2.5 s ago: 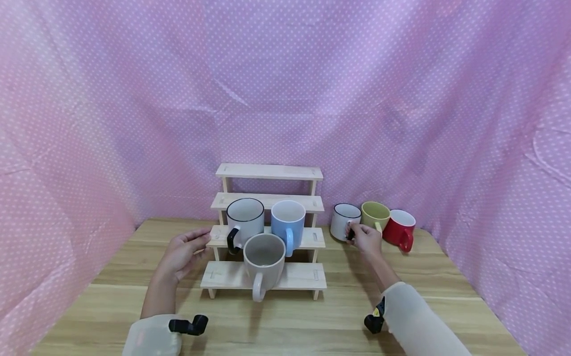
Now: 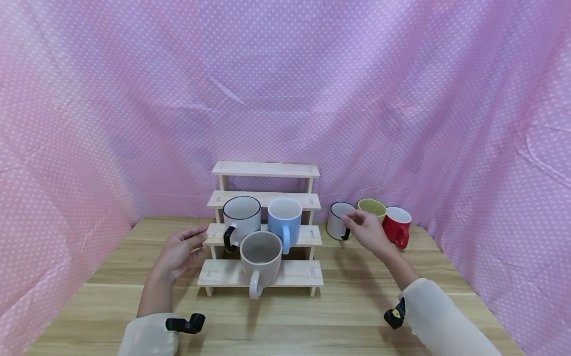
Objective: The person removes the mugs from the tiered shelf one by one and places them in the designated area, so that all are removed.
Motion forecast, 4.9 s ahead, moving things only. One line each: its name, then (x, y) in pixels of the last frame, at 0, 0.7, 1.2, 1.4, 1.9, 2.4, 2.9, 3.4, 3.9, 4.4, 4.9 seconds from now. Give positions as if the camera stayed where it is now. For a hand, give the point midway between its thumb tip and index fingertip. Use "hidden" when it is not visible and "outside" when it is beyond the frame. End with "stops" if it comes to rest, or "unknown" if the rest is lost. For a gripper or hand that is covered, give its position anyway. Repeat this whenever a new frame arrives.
light blue mug: (285, 221) (285, 221) (285, 221) (285, 221) (285, 221) (287, 221) (292, 221) (297, 224) (313, 226) (341, 222) (373, 225)
right hand: (342, 220) (304, 238) (286, 245) (284, 242) (283, 243) (292, 240) (302, 235) (313, 231) (332, 234) (364, 233) (394, 240)

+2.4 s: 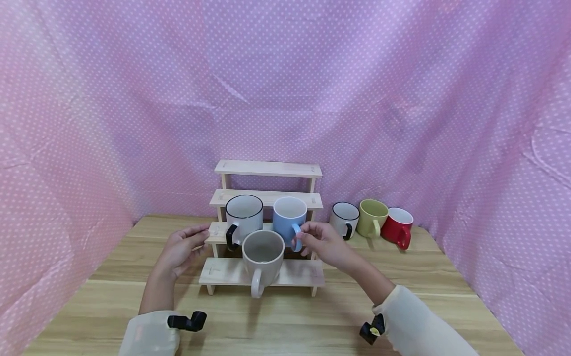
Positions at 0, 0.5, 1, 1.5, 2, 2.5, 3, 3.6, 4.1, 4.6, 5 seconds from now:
light blue mug: (289, 221) (294, 220) (299, 223) (315, 226) (344, 221) (376, 226) (405, 239) (417, 252) stops
right hand: (294, 240) (304, 234) (315, 231) (334, 233) (366, 234) (397, 241) (420, 256) (430, 266) (431, 270) stops

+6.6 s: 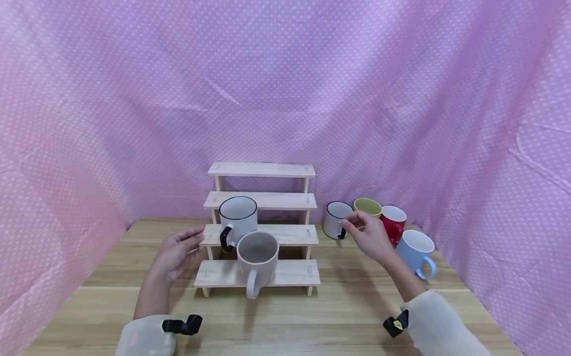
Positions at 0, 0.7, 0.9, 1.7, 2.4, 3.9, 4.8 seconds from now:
right hand: (342, 224) (291, 223) (278, 225) (230, 238) (220, 245) (216, 241) (215, 241)

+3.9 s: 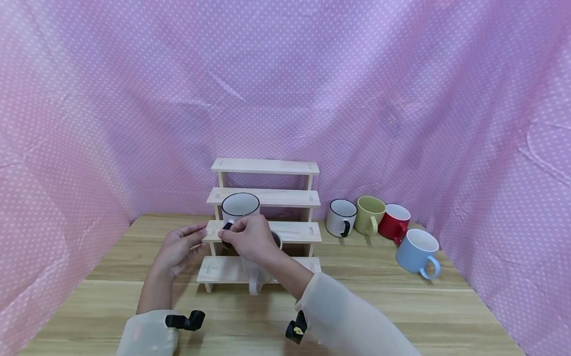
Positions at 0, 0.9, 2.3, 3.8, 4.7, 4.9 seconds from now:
white mug with black rim and lettering: (241, 212) (232, 214) (214, 218) (259, 189) (317, 183) (330, 184)
right hand: (219, 238) (218, 239) (227, 225) (272, 197) (332, 193) (345, 196)

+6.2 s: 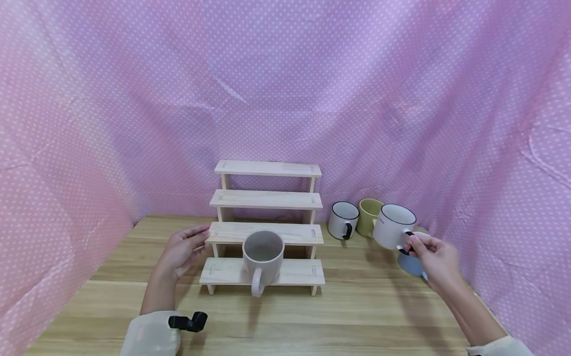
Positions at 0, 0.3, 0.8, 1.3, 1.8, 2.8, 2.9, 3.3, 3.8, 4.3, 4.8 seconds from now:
white mug with black rim and lettering: (393, 226) (398, 236) (392, 247) stops
right hand: (409, 240) (414, 251) (406, 260) (401, 264) (399, 269) (406, 262) (406, 259) (385, 246) (341, 253) (305, 266) (279, 284)

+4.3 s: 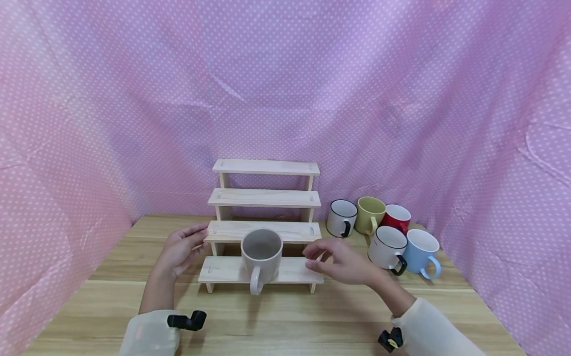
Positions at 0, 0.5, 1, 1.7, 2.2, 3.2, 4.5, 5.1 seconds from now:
beige mug: (261, 255) (261, 255) (261, 255) (261, 254) (260, 254) (259, 254) (291, 251) (324, 234)
right hand: (303, 264) (277, 282) (258, 298) (255, 297) (261, 287) (281, 265) (317, 259) (352, 244)

